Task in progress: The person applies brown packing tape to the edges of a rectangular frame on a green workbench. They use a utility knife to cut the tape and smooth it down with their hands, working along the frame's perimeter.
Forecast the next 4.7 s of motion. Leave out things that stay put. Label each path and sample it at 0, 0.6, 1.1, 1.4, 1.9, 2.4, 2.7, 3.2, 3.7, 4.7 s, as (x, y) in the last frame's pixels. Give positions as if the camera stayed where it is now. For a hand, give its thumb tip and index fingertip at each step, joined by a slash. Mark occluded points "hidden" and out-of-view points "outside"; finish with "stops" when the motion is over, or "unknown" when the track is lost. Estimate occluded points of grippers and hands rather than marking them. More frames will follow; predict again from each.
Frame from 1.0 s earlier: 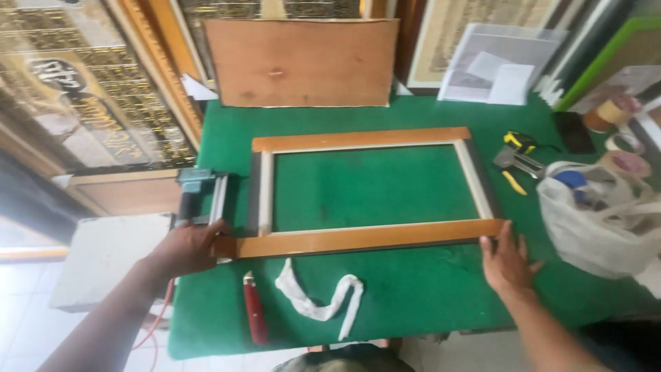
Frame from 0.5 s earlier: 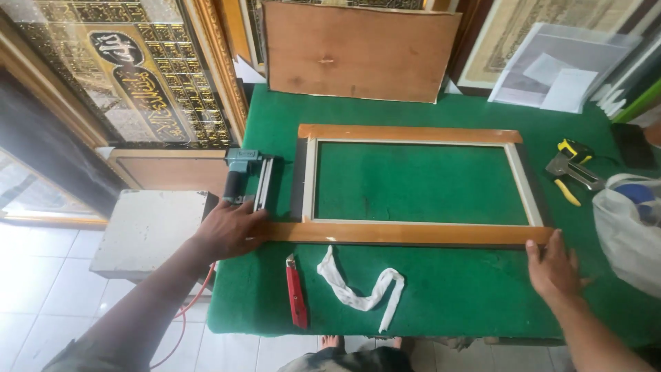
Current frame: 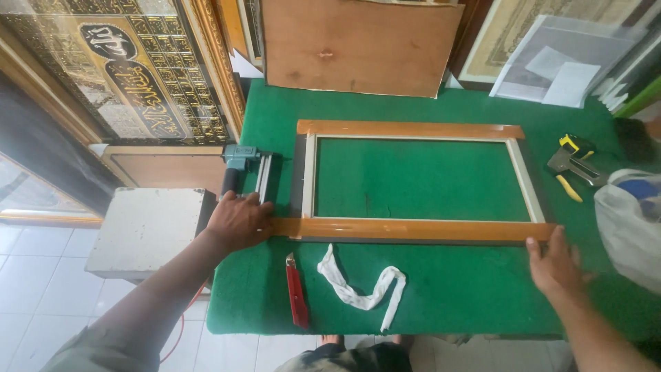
white cloth strip: (362, 291) (347, 285) (425, 277) (383, 274) (432, 258) (384, 256) (446, 265) (451, 268) (468, 263) (480, 263)
left hand: (275, 228)/(266, 214) (290, 229)/(278, 208) (294, 227)/(295, 206) (290, 221)/(296, 209) (285, 218)/(295, 209) (290, 220)/(295, 208) (296, 219)/(295, 208) (424, 256)/(419, 222) (447, 264)/(450, 226) (449, 266)/(452, 226)
right hand: (530, 238)/(562, 225) (327, 272)/(328, 256) (441, 241)/(465, 221) (299, 257)/(314, 227) (466, 242)/(481, 222) (357, 244)/(349, 234) (486, 240)/(482, 236) (475, 242)/(494, 220) (487, 242)/(506, 219) (500, 240)/(520, 222)

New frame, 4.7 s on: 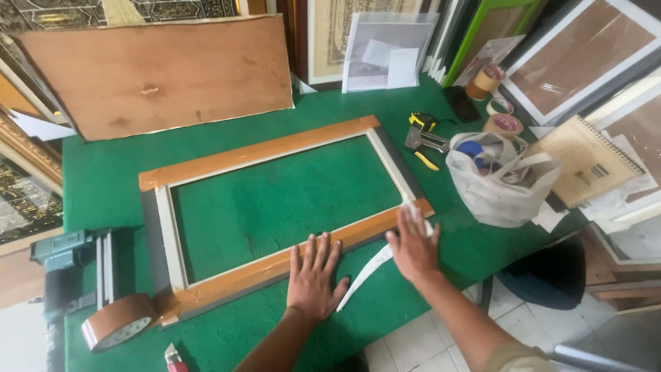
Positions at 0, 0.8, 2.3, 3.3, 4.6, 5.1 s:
brown packing tape roll: (120, 322) (120, 322) (122, 314) (97, 327) (97, 337) (129, 324)
white cloth strip: (381, 256) (390, 251) (245, 276) (224, 291) (277, 271) (277, 271)
red utility knife: (176, 361) (176, 361) (176, 361) (176, 361) outside (158, 359)
left hand: (351, 278)/(339, 240) (349, 278)/(337, 239) (153, 298)/(61, 302) (113, 330)/(94, 315) (104, 338)/(102, 316) (133, 319)/(124, 312)
right hand: (388, 232)/(400, 207) (407, 212)/(426, 197) (188, 339)/(174, 308) (187, 310)/(168, 311) outside/(204, 357) (154, 343)/(172, 334)

